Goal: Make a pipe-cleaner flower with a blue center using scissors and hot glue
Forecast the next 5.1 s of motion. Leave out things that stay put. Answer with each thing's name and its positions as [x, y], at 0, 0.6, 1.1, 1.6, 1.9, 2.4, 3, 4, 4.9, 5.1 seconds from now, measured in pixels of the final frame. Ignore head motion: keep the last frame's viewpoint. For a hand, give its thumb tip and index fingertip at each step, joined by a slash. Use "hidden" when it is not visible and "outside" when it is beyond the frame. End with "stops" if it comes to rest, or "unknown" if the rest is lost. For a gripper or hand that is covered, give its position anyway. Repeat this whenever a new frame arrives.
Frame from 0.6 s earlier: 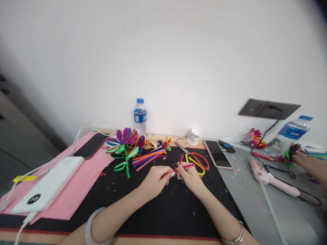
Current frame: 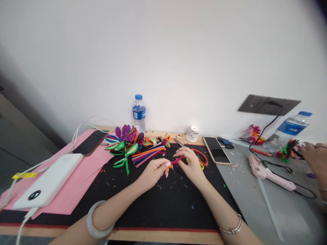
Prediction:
left hand: [170, 163]/[172, 170] [168, 163]/[168, 173] [170, 164]/[167, 174] [170, 162]/[166, 171] [169, 162]/[166, 170] [170, 162]/[167, 170] [170, 167]/[171, 173] [171, 171]/[170, 177] [170, 165]/[168, 176] [170, 164]/[170, 173]
right hand: [179, 160]/[176, 157] [176, 165]/[174, 164] [174, 164]/[175, 165] [177, 167]/[169, 165] [176, 167]/[171, 166] [173, 166]/[171, 167] [173, 165]/[173, 168] [172, 168]/[177, 172] [172, 162]/[175, 170] [172, 162]/[176, 169]

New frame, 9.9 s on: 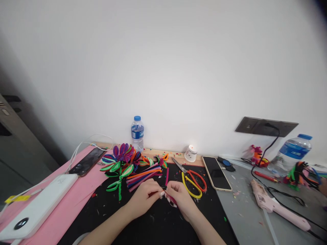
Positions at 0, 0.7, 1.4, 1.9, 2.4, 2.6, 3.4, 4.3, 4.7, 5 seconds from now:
magenta and orange pipe-cleaner petal: [166, 191] [162, 185] [160, 186] [161, 184] [160, 185] [160, 186] [161, 188] [163, 190] [161, 187] [161, 187]
left hand: [164, 192]/[163, 201] [163, 185]/[166, 186] [161, 185]/[164, 183] [161, 185]/[164, 178] [157, 179]/[162, 181] [159, 182]/[161, 184] [162, 184]/[160, 191] [163, 187]/[161, 192] [160, 183]/[160, 188] [160, 183]/[160, 188]
right hand: [165, 187]/[168, 196] [161, 192]/[162, 191] [167, 192]/[168, 187] [168, 186]/[166, 186] [168, 187]/[167, 187] [167, 189]/[165, 188] [174, 178]/[171, 186] [174, 179]/[176, 190] [179, 181]/[176, 179] [180, 189]/[176, 190]

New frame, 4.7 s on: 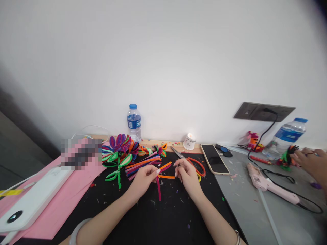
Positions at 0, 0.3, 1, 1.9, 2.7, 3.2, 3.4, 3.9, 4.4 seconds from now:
magenta and orange pipe-cleaner petal: [161, 174] [162, 174] [162, 173] [157, 167] [158, 166] [160, 167] [162, 168] [165, 170] [166, 170]
left hand: [160, 170]/[160, 175] [160, 170]/[160, 175] [160, 170]/[159, 175] [155, 164]/[155, 168] [154, 163]/[155, 166] [157, 165]/[157, 169] [158, 167]/[157, 172] [160, 170]/[161, 174] [162, 170]/[162, 171]
right hand: [179, 167]/[176, 166] [180, 174]/[177, 176] [180, 177]/[177, 177] [177, 171]/[175, 173] [167, 178]/[167, 182] [171, 171]/[170, 176] [173, 169]/[172, 176] [174, 166]/[174, 172] [175, 165]/[174, 171]

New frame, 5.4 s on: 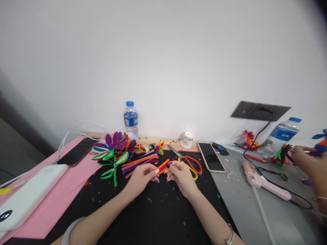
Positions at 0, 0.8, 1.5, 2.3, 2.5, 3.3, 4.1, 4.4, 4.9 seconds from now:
magenta and orange pipe-cleaner petal: [162, 168] [163, 168] [163, 168] [161, 174] [161, 176] [160, 179] [162, 180] [161, 181] [158, 187]
left hand: [159, 170]/[160, 174] [158, 171]/[160, 167] [157, 172]/[159, 175] [160, 176]/[163, 181] [160, 178]/[157, 188] [161, 178]/[160, 191] [158, 180]/[158, 186] [158, 181]/[158, 187] [162, 178]/[160, 191]
right hand: [169, 165]/[168, 167] [171, 163]/[171, 167] [169, 165]/[171, 168] [164, 171]/[164, 174] [163, 175]/[162, 177] [163, 175]/[162, 176] [165, 175]/[169, 182] [166, 176]/[170, 183] [164, 174]/[167, 185]

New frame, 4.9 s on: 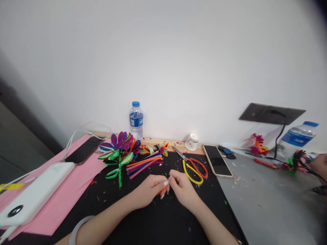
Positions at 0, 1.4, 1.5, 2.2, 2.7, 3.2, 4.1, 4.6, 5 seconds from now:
magenta and orange pipe-cleaner petal: [163, 190] [166, 181] [165, 182] [153, 196] [161, 192] [158, 192] [159, 178] [159, 172] [157, 168]
scissors with yellow and orange handles: [190, 164] [190, 164] [190, 164] [190, 164] [190, 164] [190, 164] [188, 161] [187, 164] [179, 170]
left hand: [168, 181]/[166, 195] [165, 182]/[162, 193] [163, 182]/[161, 192] [163, 189]/[158, 200] [168, 185]/[164, 196] [168, 185]/[167, 194] [164, 171]/[166, 175] [161, 169]/[163, 171] [157, 165]/[160, 170]
right hand: [170, 177]/[172, 188] [169, 178]/[170, 186] [169, 180]/[171, 186] [166, 186]/[169, 195] [168, 179]/[172, 188] [167, 178]/[171, 187] [192, 166]/[192, 160] [190, 172]/[193, 171] [175, 174]/[183, 176]

